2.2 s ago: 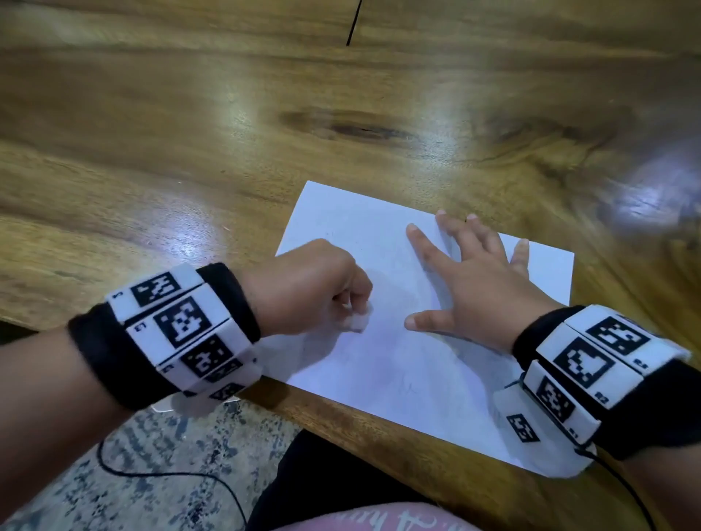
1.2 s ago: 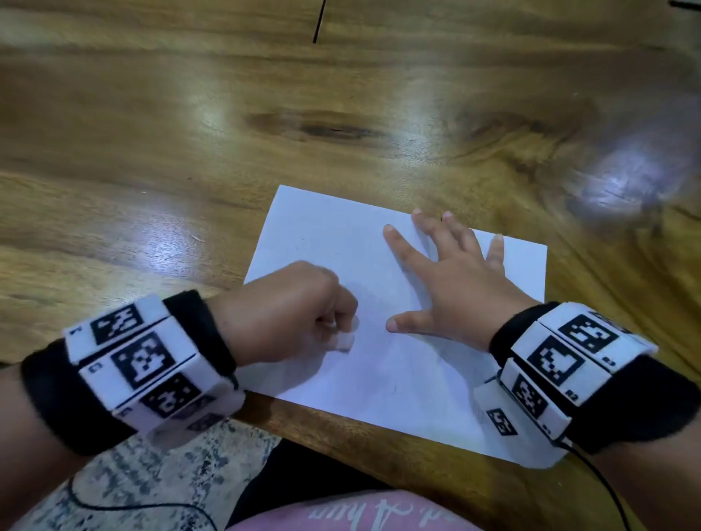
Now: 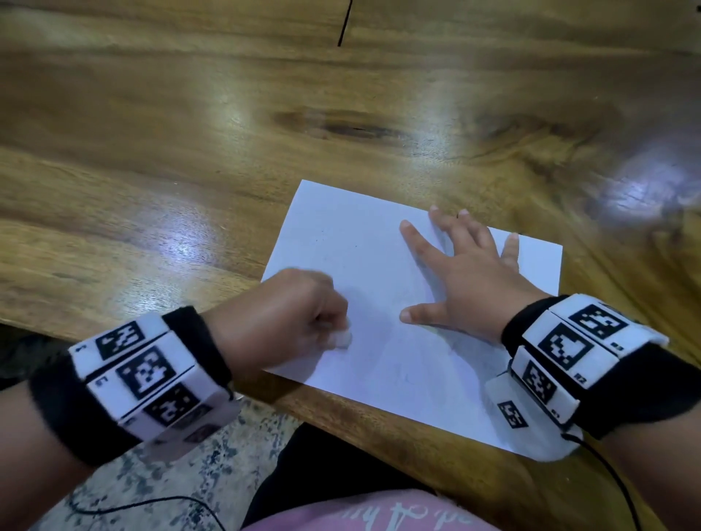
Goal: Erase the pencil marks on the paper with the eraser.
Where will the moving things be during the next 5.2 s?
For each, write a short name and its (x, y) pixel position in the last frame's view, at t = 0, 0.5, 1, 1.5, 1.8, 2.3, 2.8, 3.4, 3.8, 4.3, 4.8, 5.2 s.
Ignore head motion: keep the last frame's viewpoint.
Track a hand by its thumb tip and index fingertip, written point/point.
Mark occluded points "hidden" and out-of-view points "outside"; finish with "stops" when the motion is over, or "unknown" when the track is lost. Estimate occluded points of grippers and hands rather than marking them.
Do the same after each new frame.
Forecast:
small white eraser: (340, 338) (351, 319) (368, 328) (352, 354) (373, 304) (378, 292) (387, 286) (414, 229) (405, 242) (390, 307) (399, 309) (405, 309)
left hand: (342, 332)/(331, 335) (361, 319)/(343, 325) (378, 325)/(360, 331) (354, 353)/(342, 359) (380, 303)/(368, 314) (387, 287)/(370, 293) (394, 278)/(382, 283) (416, 228)/(414, 225) (407, 237)/(404, 240) (388, 305)/(376, 304) (404, 300)/(396, 296) (410, 309)/(394, 310)
right hand: (394, 314)/(403, 219) (396, 313)/(404, 218) (394, 314)/(403, 219) (396, 313)/(404, 218) (394, 314)/(403, 219) (395, 314)/(404, 219) (394, 315)/(405, 219) (430, 338)/(434, 220) stops

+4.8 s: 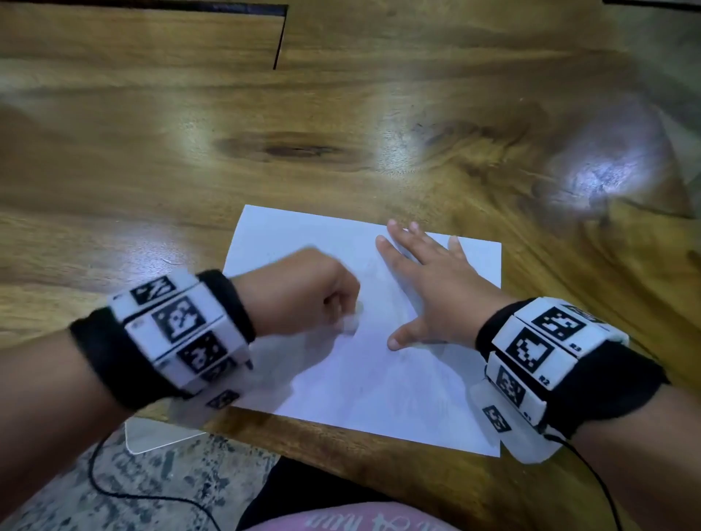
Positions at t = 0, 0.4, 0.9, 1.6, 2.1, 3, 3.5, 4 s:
small white eraser: (347, 323) (352, 323) (369, 278) (373, 272) (348, 341) (345, 368) (342, 412) (364, 378)
left hand: (352, 314)/(344, 310) (358, 322)/(342, 326) (369, 275)/(366, 274) (376, 268)/(371, 273) (355, 344)/(333, 351) (348, 364)/(331, 373) (338, 411)/(326, 420) (372, 375)/(352, 385)
right hand: (382, 346)/(376, 232) (382, 347)/(380, 231) (383, 347)/(391, 232) (381, 346)/(391, 233) (383, 346)/(392, 233) (382, 348)/(389, 235) stops

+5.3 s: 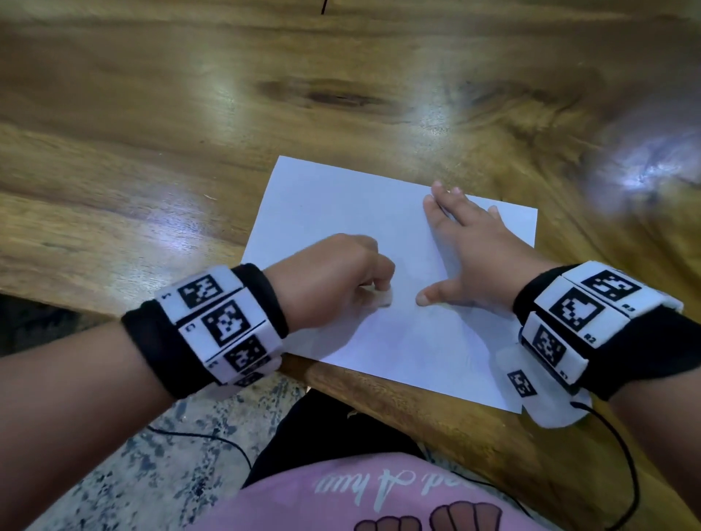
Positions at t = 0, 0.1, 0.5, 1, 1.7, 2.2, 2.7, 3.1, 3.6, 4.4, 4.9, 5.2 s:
small white eraser: (381, 297) (367, 335) (366, 338) (334, 339) (394, 336) (379, 334) (431, 196) (439, 206) (433, 212) (428, 268) (435, 224) (415, 286)
left hand: (381, 298)/(370, 302) (368, 331)/(351, 336) (369, 335)/(354, 338) (341, 335)/(328, 331) (401, 331)/(389, 339) (381, 329)/(385, 329) (433, 195)/(430, 189) (443, 210)/(440, 204) (435, 209)/(436, 200) (434, 266)/(429, 261) (436, 221)/(438, 218) (422, 287)/(409, 279)
right hand: (411, 302)/(426, 193) (410, 302)/(426, 193) (410, 302)/(425, 194) (409, 301)/(426, 192) (410, 300)/(426, 192) (471, 322)/(491, 206) (458, 312)/(490, 202) (458, 313)/(489, 203) (435, 310)/(452, 194) stops

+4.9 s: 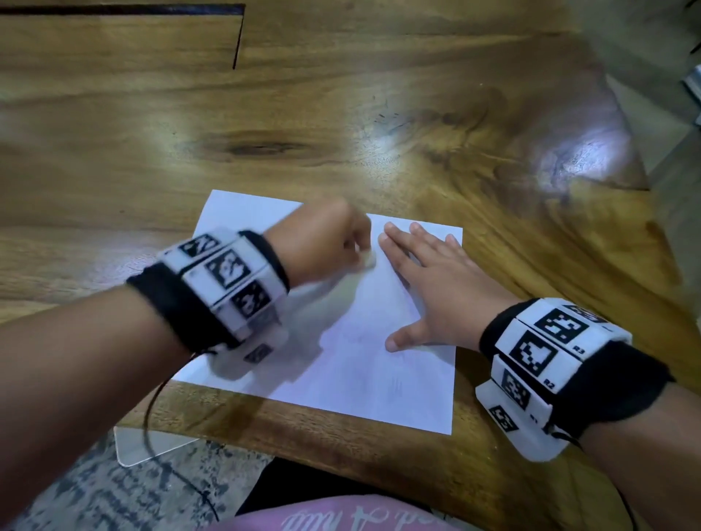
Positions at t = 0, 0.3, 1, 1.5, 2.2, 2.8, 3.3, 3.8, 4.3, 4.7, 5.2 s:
small white eraser: (365, 259) (354, 326) (374, 286) (361, 347) (354, 273) (367, 313) (384, 282) (377, 340) (355, 399) (360, 398) (356, 377)
left hand: (365, 257)/(368, 253) (359, 326)/(346, 320) (382, 281)/(373, 282) (367, 350)/(345, 352) (362, 275)/(357, 267) (371, 309)/(363, 312) (387, 281)/(384, 276) (392, 338)/(366, 342) (360, 399)/(342, 406) (360, 392)/(355, 392) (360, 373)/(353, 371)
right hand: (378, 346)/(379, 228) (379, 347)/(379, 228) (379, 346)/(380, 229) (379, 345)/(380, 229) (378, 346)/(379, 229) (379, 347)/(379, 230) (412, 370)/(382, 236) stops

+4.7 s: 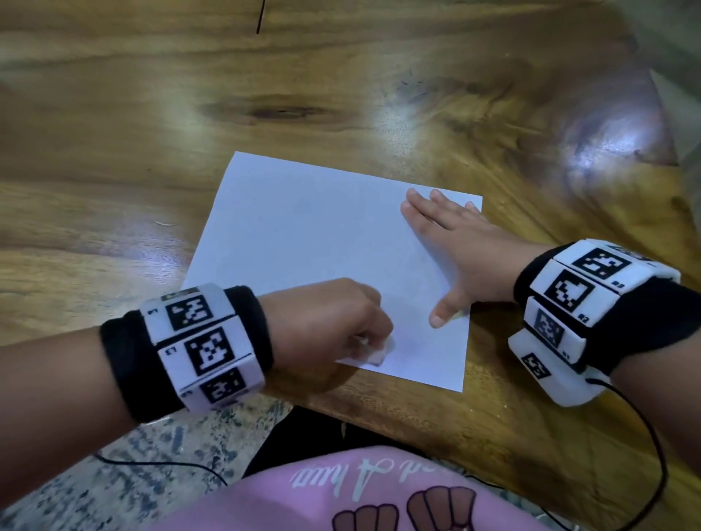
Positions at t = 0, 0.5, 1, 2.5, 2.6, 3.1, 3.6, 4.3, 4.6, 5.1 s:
small white eraser: (375, 354) (371, 333) (392, 302) (400, 238) (389, 285) (379, 295) (425, 203) (422, 194) (400, 240) (424, 219)
left hand: (374, 348)/(370, 348) (375, 329)/(368, 328) (401, 303)/(387, 300) (403, 234)/(399, 233) (394, 282)/(381, 284) (381, 290)/(378, 292) (423, 201)/(425, 196) (422, 192)/(425, 184) (404, 238)/(406, 230) (423, 223)/(424, 218)
right hand: (426, 329)/(404, 200) (426, 329)/(402, 200) (425, 329)/(402, 201) (425, 328)/(402, 200) (424, 327)/(403, 198) (422, 300)/(456, 191) (424, 298)/(443, 195) stops

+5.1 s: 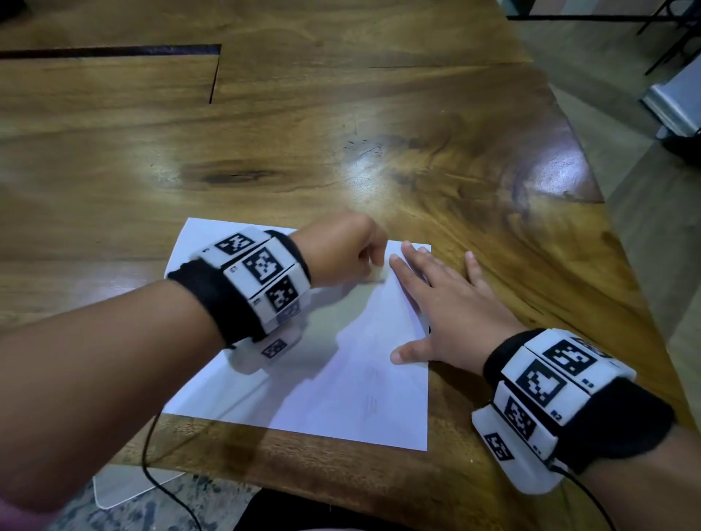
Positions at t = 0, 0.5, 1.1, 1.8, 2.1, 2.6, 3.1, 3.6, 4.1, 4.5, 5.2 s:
small white eraser: (376, 273) (377, 252) (374, 303) (390, 265) (375, 321) (382, 287) (378, 273) (361, 348) (366, 297) (385, 279) (356, 338)
left hand: (375, 277)/(376, 272) (377, 250)/(378, 243) (377, 301)/(364, 303) (393, 263)/(394, 255) (379, 317)/(377, 311) (383, 289)/(382, 282) (384, 270)/(382, 260) (362, 348)/(349, 348) (364, 294)/(363, 287) (384, 280)/(381, 275) (357, 335)/(357, 328)
right hand: (382, 354)/(391, 247) (382, 354)/(391, 248) (382, 354)/(391, 248) (385, 365)/(409, 249) (384, 365)/(410, 249) (385, 366)/(410, 248) (384, 365)/(409, 249) (381, 365)/(399, 249) stops

